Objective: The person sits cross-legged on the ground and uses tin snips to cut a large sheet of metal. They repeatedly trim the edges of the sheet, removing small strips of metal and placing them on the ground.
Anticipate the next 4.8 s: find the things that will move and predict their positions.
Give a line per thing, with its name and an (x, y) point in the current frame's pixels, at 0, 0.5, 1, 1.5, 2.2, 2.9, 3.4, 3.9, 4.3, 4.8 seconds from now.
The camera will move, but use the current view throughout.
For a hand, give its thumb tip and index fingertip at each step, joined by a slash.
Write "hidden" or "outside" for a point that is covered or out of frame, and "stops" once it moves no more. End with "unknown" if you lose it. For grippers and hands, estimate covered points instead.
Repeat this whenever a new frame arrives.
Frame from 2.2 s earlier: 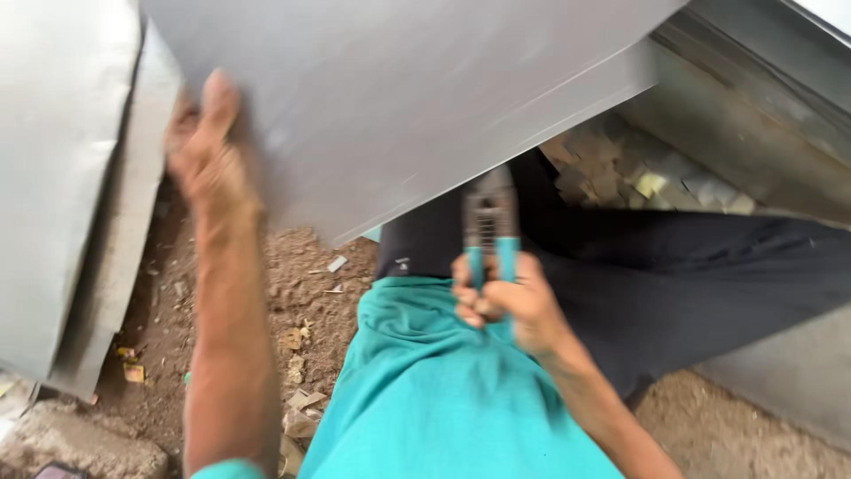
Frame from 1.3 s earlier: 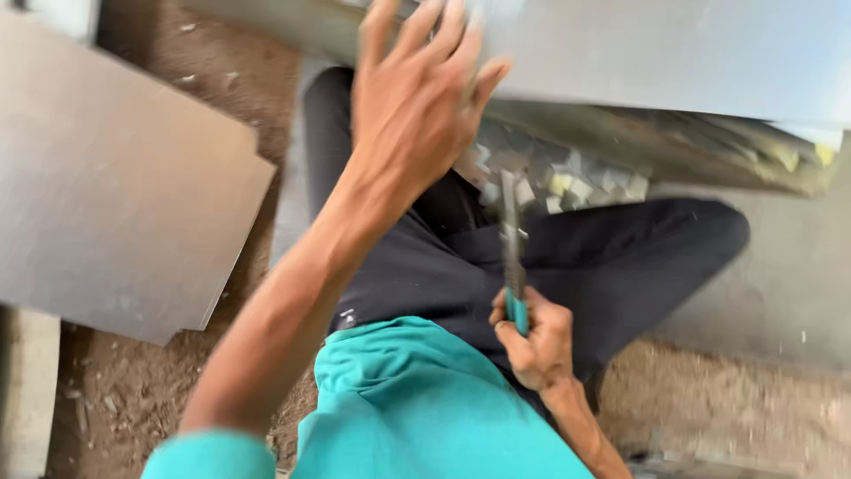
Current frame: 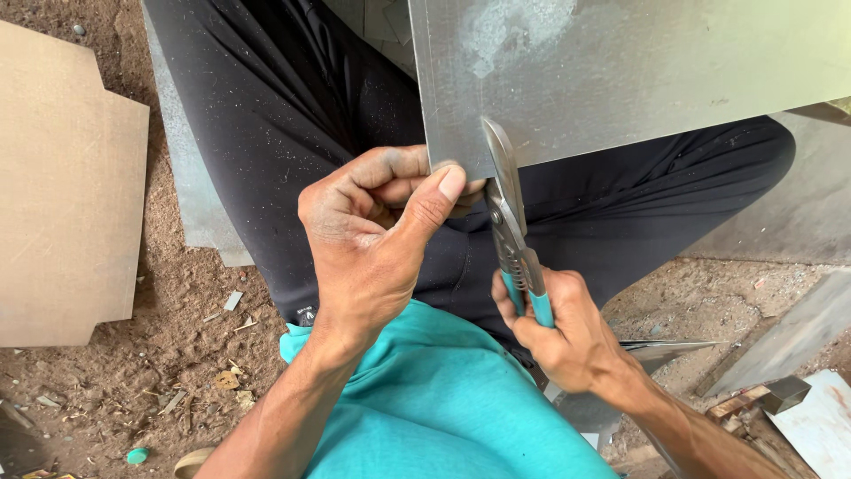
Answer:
tin snips with teal handles: (512, 229) (581, 271) (593, 241) (599, 240) (536, 247) (463, 234) (495, 247) (559, 264) (557, 259) (590, 279)
metal sheet with pale patches: (612, 67) (517, 63) (419, 94) (427, 85) (558, 126) (570, 101) (562, 122) (452, 104) (455, 111) (439, 81)
left hand: (451, 176)/(449, 161) (533, 125)/(524, 167) (609, 179)/(600, 155) (616, 165)/(610, 151) (370, 166)/(357, 129) (405, 193)/(397, 177) (444, 57)/(419, 138) (597, 204)/(581, 180) (584, 207)/(575, 191) (683, 211)/(639, 175)
right hand: (522, 321)/(501, 299) (570, 344)/(539, 284) (552, 325)/(541, 265) (580, 299)/(577, 291) (525, 325)/(508, 302) (471, 340)/(443, 297) (514, 333)/(485, 305) (526, 349)/(508, 291) (526, 341)/(512, 308) (561, 334)/(558, 323)

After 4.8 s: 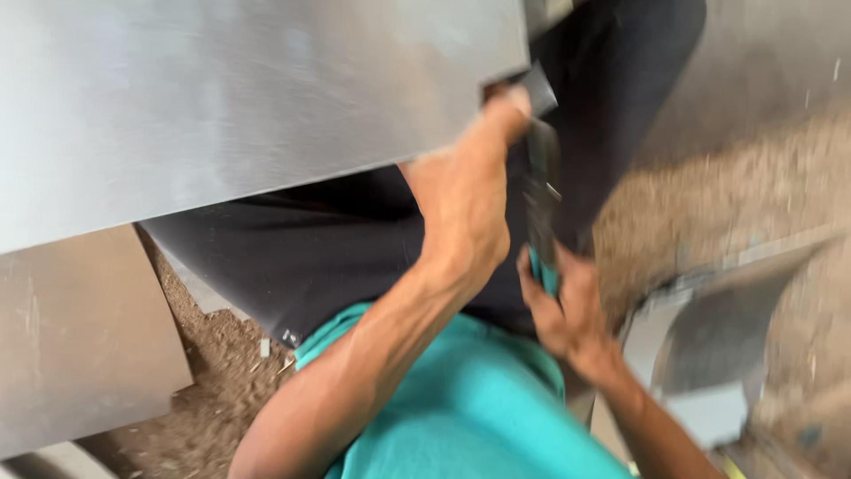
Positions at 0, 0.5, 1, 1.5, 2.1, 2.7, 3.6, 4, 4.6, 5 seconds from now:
tin snips with teal handles: (541, 206) (495, 204) (390, 211) (392, 196) (529, 216) (491, 183) (489, 203) (351, 227) (357, 214) (524, 210)
metal sheet with pale patches: (239, 87) (250, 75) (364, 18) (363, 15) (283, 108) (259, 134) (215, 126) (375, 45) (363, 51) (293, 76)
left hand: (521, 93)/(476, 79) outside (225, 189)/(226, 165) (235, 189)/(237, 175) (427, 125)/(430, 114) (442, 136)/(438, 115) outside (215, 203)/(205, 188) (185, 177)/(180, 182) (385, 114)/(398, 129)
right hand: (530, 275)/(526, 264) (498, 274)/(487, 270) (435, 303)/(392, 261) (428, 274)/(418, 265) (509, 300)/(484, 238) (481, 279)/(468, 252) (492, 273)/(485, 269) (398, 326)/(356, 274) (393, 293)/(389, 291) (508, 295)/(477, 247)

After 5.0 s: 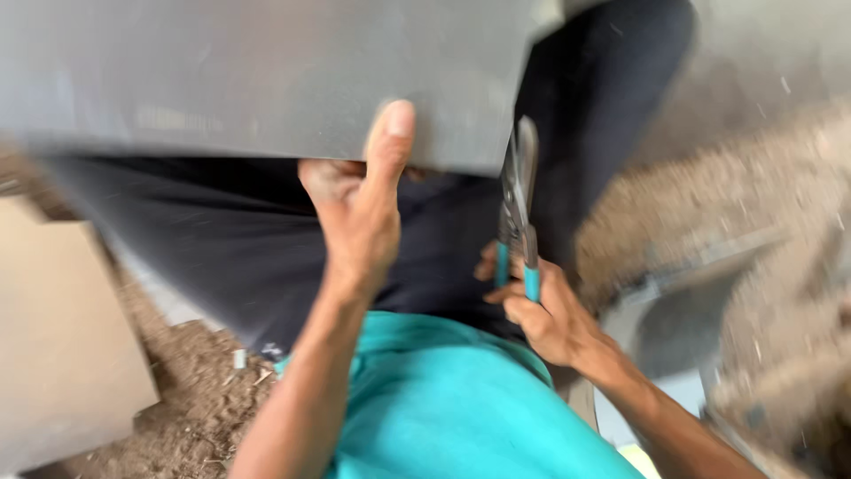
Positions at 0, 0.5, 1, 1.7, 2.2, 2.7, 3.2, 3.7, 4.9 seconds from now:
tin snips with teal handles: (519, 216) (491, 207) (482, 215) (365, 263) (268, 273) (437, 206) (386, 195) (398, 189) (488, 177)
metal sheet with pale patches: (279, 73) (268, 109) (246, 97) (62, 244) outside stops
grey metal sheet: hidden hidden hidden hidden outside outside outside outside (243, 134)
left hand: (389, 119)/(399, 134) (471, 142)/(458, 126) (456, 105)/(437, 97) outside outside unknown
right hand: (504, 301)/(471, 252) (480, 303)/(459, 252) (506, 273)/(505, 261) (414, 328)/(373, 318) (338, 339)/(329, 336) (437, 288)/(420, 283) (432, 299)/(385, 249) (429, 274)/(415, 261) (483, 282)/(463, 244)

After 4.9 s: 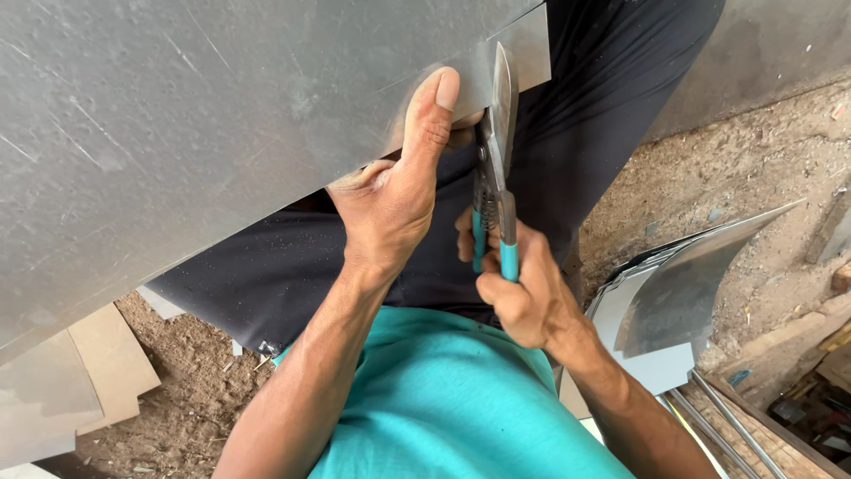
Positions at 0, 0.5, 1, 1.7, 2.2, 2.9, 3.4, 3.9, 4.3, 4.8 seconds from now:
tin snips with teal handles: (496, 170) (527, 186) (450, 206) (393, 195) (439, 205) (509, 196) (541, 209) (508, 196) (390, 220) (383, 199)
grey metal sheet: (226, 113) (209, 94) (269, 68) outside (387, 24) (220, 73) (190, 59) (203, 62) outside outside
left hand: (442, 113)/(429, 85) (463, 73)/(443, 74) (5, 273)/outside (238, 214)/(247, 201) (184, 86)/(244, 167) (492, 136)/(485, 120) (553, 93)/(506, 72) outside (184, 201)/(182, 165) (197, 206)/(200, 179)
right hand: (490, 284)/(468, 242) (529, 254)/(525, 238) (470, 284)/(457, 277) (444, 298)/(406, 259) (486, 290)/(447, 260) (493, 298)/(473, 261) (542, 266)/(536, 254) (503, 271)/(493, 265) (435, 330)/(384, 278) (424, 300)/(400, 271)

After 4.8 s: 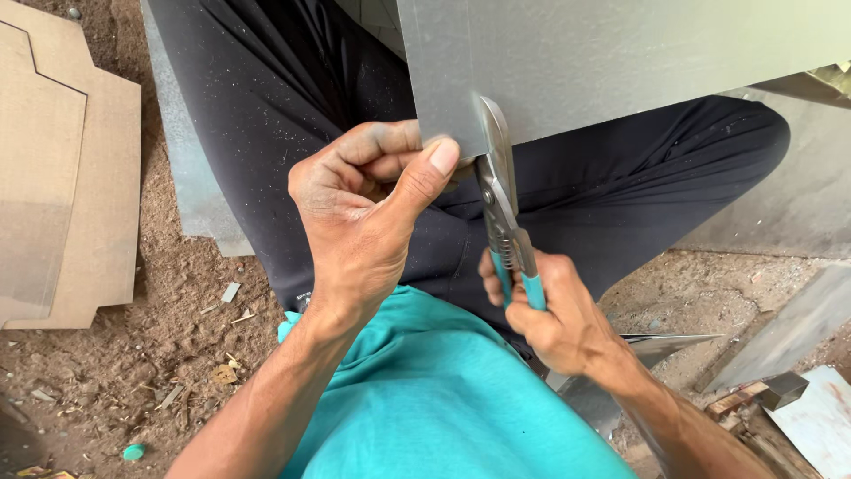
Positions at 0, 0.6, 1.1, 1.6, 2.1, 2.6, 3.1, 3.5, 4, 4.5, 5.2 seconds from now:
tin snips with teal handles: (505, 213) (584, 261) (585, 230) (573, 230) (550, 241) (492, 219) (513, 214) (516, 217) (528, 222) (576, 255) (566, 244)
grey metal sheet: (585, 60) (435, 39) (379, 70) (394, 65) (391, 55) (565, 63) (578, 69) (565, 67) (538, 80) (429, 61) (458, 56)
left hand: (438, 160)/(435, 139) (549, 137)/(526, 167) (587, 170)/(577, 148) (615, 155)/(597, 137) (297, 131)/(283, 100) (440, 166)/(440, 139) (447, 168)/(447, 143) (443, 173)/(444, 145) (467, 32)/(456, 108) (617, 197)/(604, 184) (656, 182)/(629, 159)
right hand: (513, 308)/(489, 277) (551, 332)/(532, 273) (551, 322)/(536, 262) (573, 289)/(568, 278) (542, 300)/(536, 296) (502, 323)/(463, 260) (543, 320)/(493, 257) (546, 312)/(512, 279) (563, 311)/(526, 282) (541, 339)/(526, 278) (558, 302)/(557, 292)

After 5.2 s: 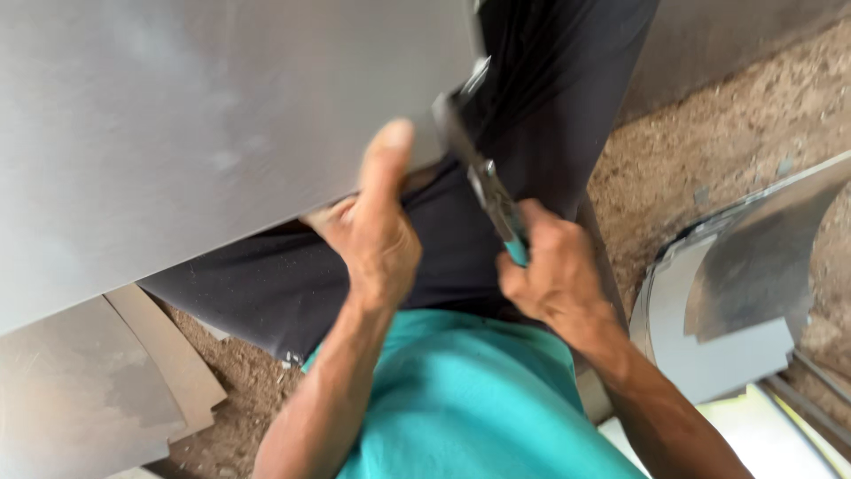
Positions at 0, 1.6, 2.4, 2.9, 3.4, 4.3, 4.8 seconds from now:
tin snips with teal handles: (485, 184) (358, 208) (338, 224) (354, 205) (484, 206) (488, 201) (431, 222)
grey metal sheet: (213, 120) (86, 398) stops
grey metal sheet: hidden outside (165, 97) (175, 96) (201, 167) (170, 192) (233, 133)
left hand: (410, 117)/(392, 104) outside (178, 237)/(183, 231) (21, 145)/(109, 193) (398, 151)/(396, 131) (392, 132)/(361, 122) (128, 289)/(124, 271)
right hand: (504, 248)/(506, 234) (395, 282)/(384, 278) (386, 311)/(350, 262) (403, 274)/(395, 267) (495, 307)/(462, 252) (510, 264)/(501, 249) (467, 289)/(453, 279)

